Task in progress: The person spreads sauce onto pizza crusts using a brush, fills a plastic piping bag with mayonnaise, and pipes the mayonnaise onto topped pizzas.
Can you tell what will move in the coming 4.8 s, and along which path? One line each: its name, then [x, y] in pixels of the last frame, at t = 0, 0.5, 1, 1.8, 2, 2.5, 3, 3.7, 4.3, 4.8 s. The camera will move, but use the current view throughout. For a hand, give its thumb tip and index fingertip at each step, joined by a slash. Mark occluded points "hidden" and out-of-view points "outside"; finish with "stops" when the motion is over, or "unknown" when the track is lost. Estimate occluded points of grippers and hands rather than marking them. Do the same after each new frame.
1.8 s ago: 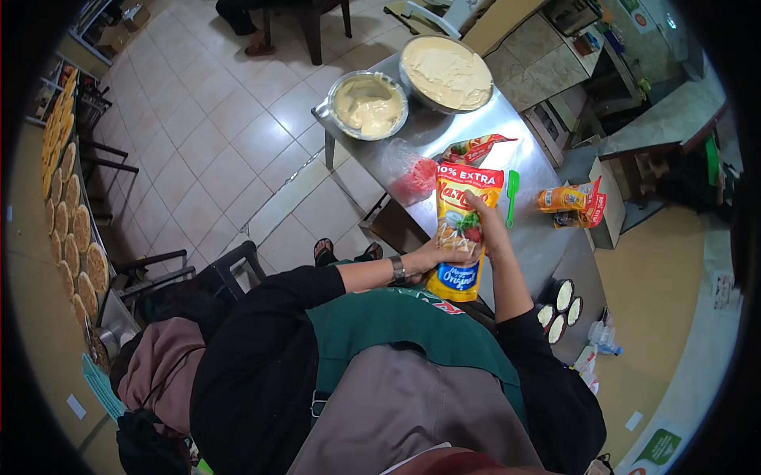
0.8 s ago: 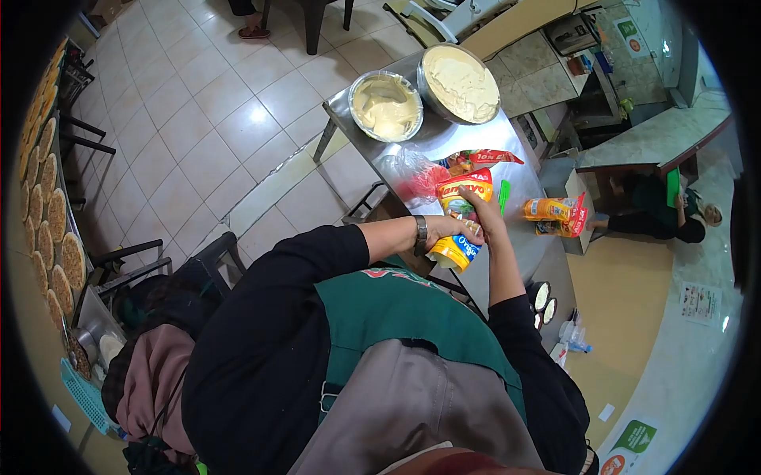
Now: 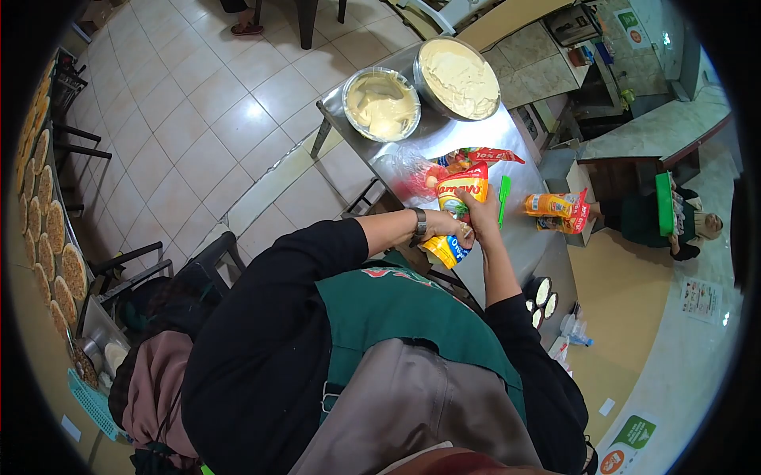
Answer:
yellow and red mayonnaise pouch: [459, 214] [459, 208] [461, 206] [464, 202] [465, 203] [466, 203] [460, 243] [523, 206] [499, 216] [499, 216]
left hand: [470, 248]/[470, 243] [466, 249]/[467, 245] [466, 248]/[468, 248] [469, 247]/[466, 238] [469, 246]/[466, 237] [455, 237]/[453, 235] [432, 252]/[427, 249] [401, 234]/[400, 225] [404, 170]/[406, 172] [441, 170]/[439, 169]
right hand: [459, 190]/[471, 186] [462, 188]/[473, 185] [465, 188]/[475, 187] [472, 190]/[479, 185] [469, 189]/[479, 185] [472, 198]/[476, 192] [475, 241]/[473, 239] [524, 221]/[524, 222] [450, 222]/[449, 214] [458, 189]/[452, 189]

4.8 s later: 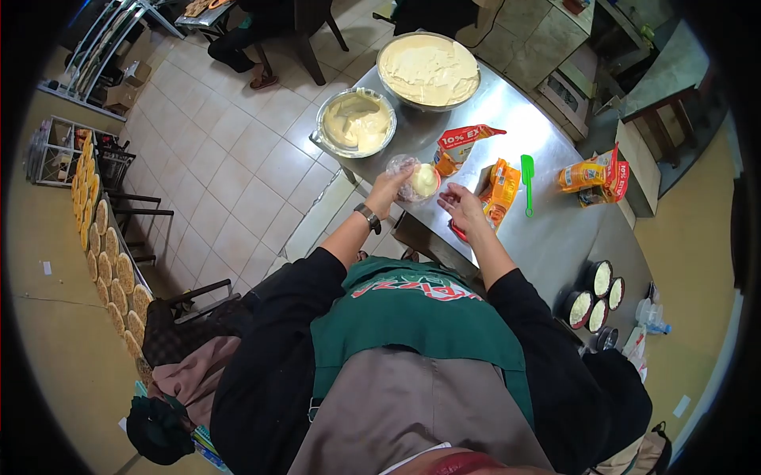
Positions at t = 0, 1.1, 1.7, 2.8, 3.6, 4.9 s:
clear plastic piping bag: [416, 179] [422, 171] [419, 171] [268, 125] [87, 247] [90, 318]
left hand: [409, 168]/[415, 168] [395, 153]/[404, 149] [411, 202]/[403, 179] [258, 184]/[233, 129] [86, 236]/[82, 236] [76, 316]/[80, 312]
right hand: [452, 182]/[448, 184] [454, 173]/[453, 168] [431, 191]/[437, 167] [229, 119]/[231, 116] [73, 248]/[72, 251] [129, 243]/[132, 253]

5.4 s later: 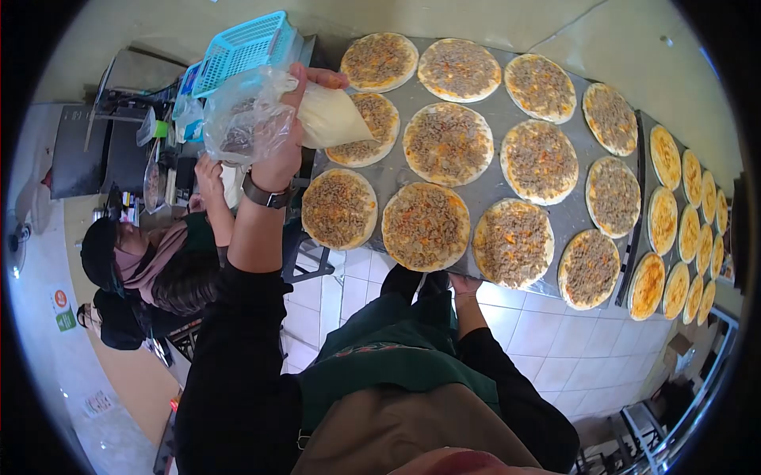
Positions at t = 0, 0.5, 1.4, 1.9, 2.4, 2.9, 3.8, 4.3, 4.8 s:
clear plastic piping bag: [300, 116] [277, 120] [256, 52] [306, 0] outside [330, 8] outside [349, 8] [339, 22]
left hand: [296, 69]/[334, 83] [276, 85]/[307, 84] [252, 18]/[276, 27] outside outside outside outside [339, 4]/outside [334, 14]/[338, 5]
right hand: [486, 260]/[468, 243] [487, 262]/[470, 247] [457, 293]/[448, 296] [339, 38]/[348, 9] [317, 20]/[321, 9] [320, 28]/[321, 18] [349, 14]/[350, 8] [353, 17]/[353, 12] [358, 18]/[357, 13]

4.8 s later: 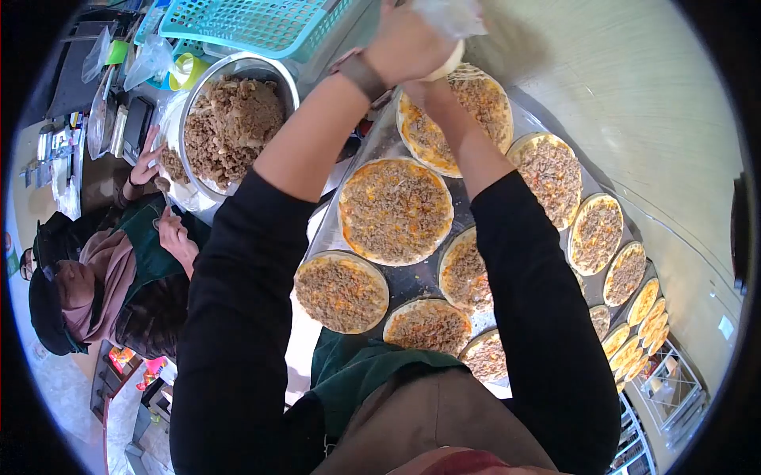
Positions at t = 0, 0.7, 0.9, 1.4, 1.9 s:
clear plastic piping bag: [448, 45] [538, 55] [445, 61] [448, 69] [467, 68]
left hand: [467, 48]/[482, 32] [537, 68]/[551, 59] [546, 73]/[558, 61] [474, 55]/[496, 50] [503, 22]/[499, 31]

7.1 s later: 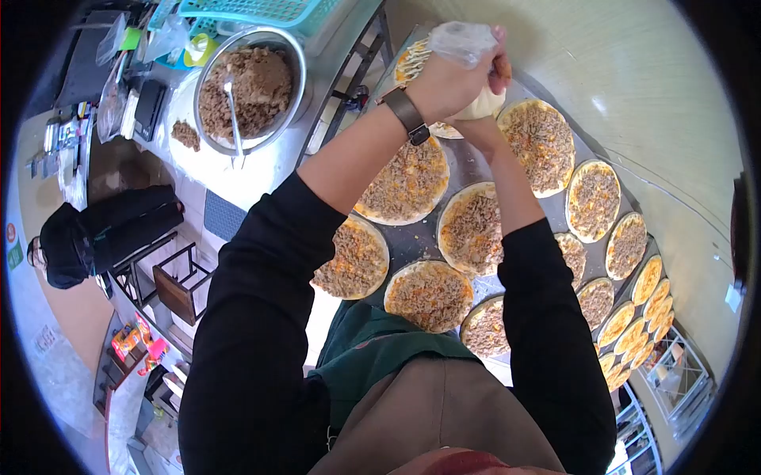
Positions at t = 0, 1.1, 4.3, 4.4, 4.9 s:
clear plastic piping bag: [476, 83] [345, 100] [360, 166] [324, 194] [324, 204]
left hand: [511, 41]/[508, 74] [333, 74]/[355, 87] [366, 156]/[400, 158] [340, 161]/[370, 169] [343, 168]/[373, 175]
right hand: [431, 110]/[445, 71] [323, 109]/[334, 76] unknown

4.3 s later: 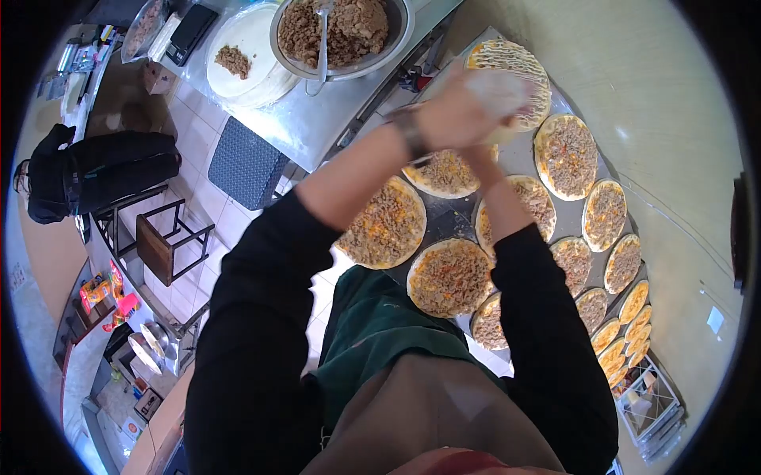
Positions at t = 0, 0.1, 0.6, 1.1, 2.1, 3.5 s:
clear plastic piping bag: [497, 107] [454, 121] [443, 134] [441, 131] [480, 106] [491, 55]
left hand: [522, 96]/[525, 113] [495, 93]/[498, 114] [483, 103]/[491, 122] [489, 82]/[481, 113] [507, 87]/[521, 92] [542, 52]/[533, 84]

